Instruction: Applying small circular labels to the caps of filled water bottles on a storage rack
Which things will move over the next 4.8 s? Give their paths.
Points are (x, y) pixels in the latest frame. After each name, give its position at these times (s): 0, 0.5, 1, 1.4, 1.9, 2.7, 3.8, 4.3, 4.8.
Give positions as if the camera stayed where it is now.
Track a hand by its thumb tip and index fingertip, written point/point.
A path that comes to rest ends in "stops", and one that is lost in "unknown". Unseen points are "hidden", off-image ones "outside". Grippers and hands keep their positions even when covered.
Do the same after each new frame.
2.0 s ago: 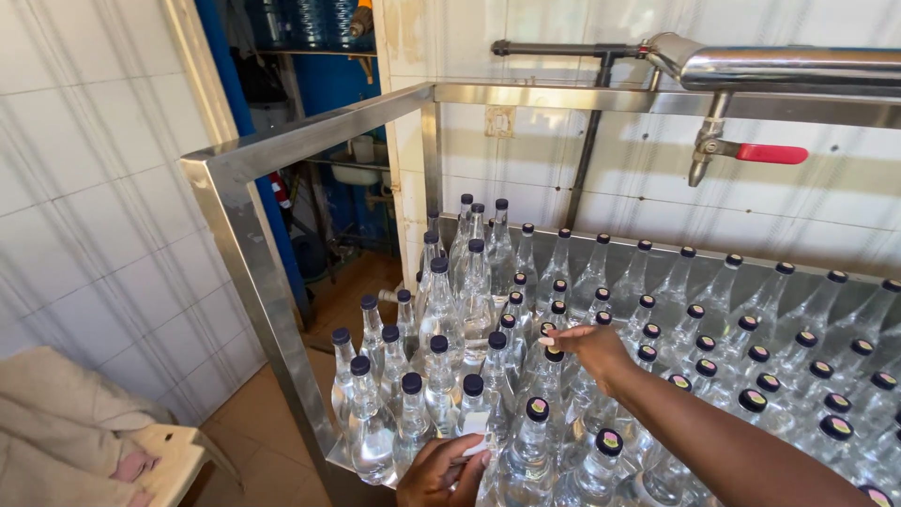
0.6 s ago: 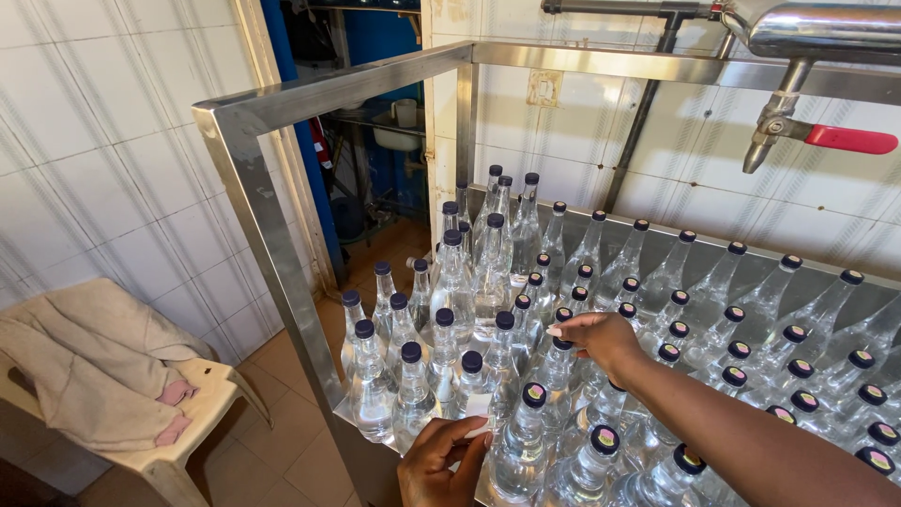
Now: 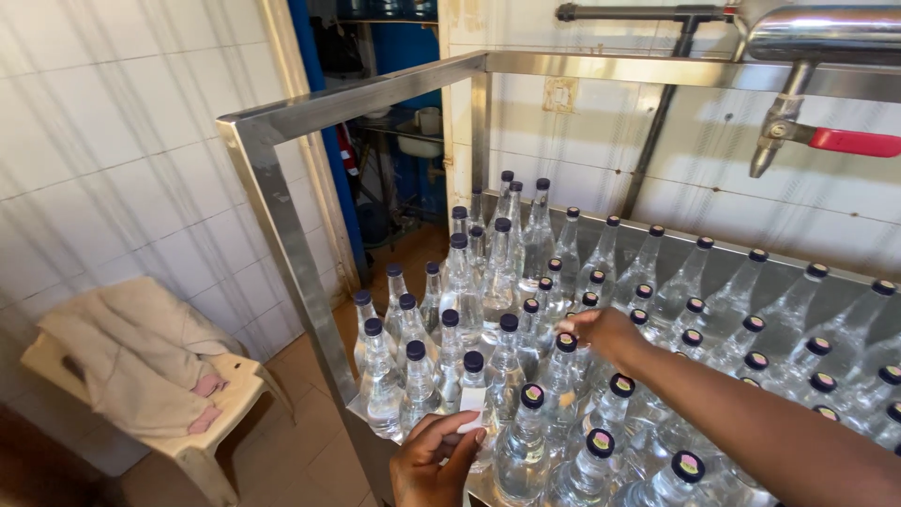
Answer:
empty white backing strip: (472, 406) (328, 491) outside outside (111, 477) outside hidden hidden outside
left hand: (478, 426)/(476, 413) (343, 489)/(247, 435) outside/(145, 504) outside outside outside outside outside unknown
right hand: (568, 318)/(562, 316) (400, 488)/(414, 501) outside/(175, 505) outside/(117, 482) (79, 436)/(66, 424) outside (304, 480)/(337, 494) outside outside

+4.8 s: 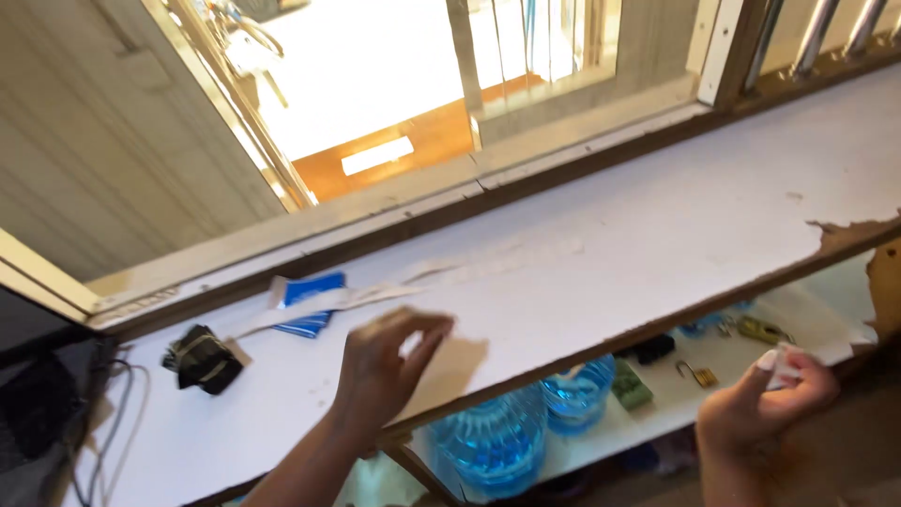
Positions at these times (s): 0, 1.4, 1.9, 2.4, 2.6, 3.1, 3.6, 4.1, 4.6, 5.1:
left hand: (452, 333)/(454, 324) outside unknown
right hand: (767, 366)/(781, 363) outside unknown

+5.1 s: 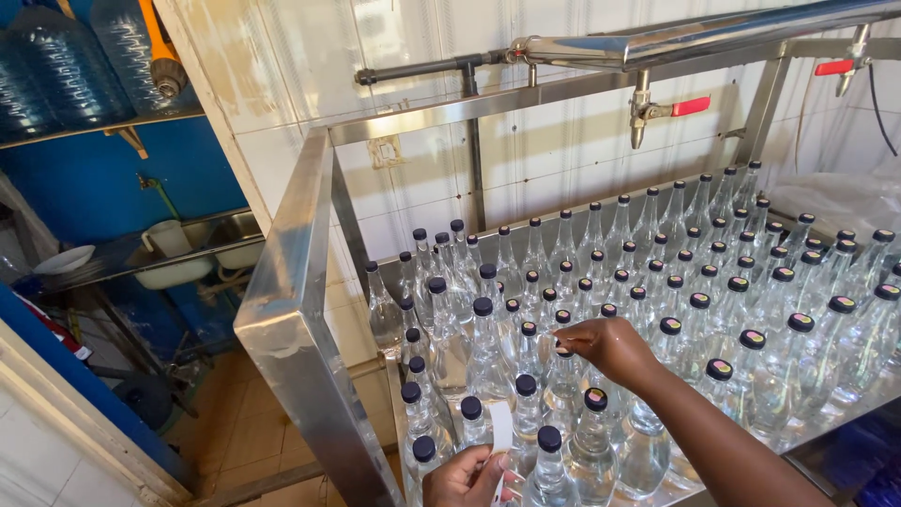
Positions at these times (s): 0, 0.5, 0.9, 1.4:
left hand: (502, 454)/(508, 452) (498, 449)/(504, 454) (499, 443)/(509, 457) (517, 466)/(523, 452)
right hand: (563, 348)/(555, 333) (567, 358)/(555, 340) (574, 346)/(567, 325) (510, 456)/(498, 442)

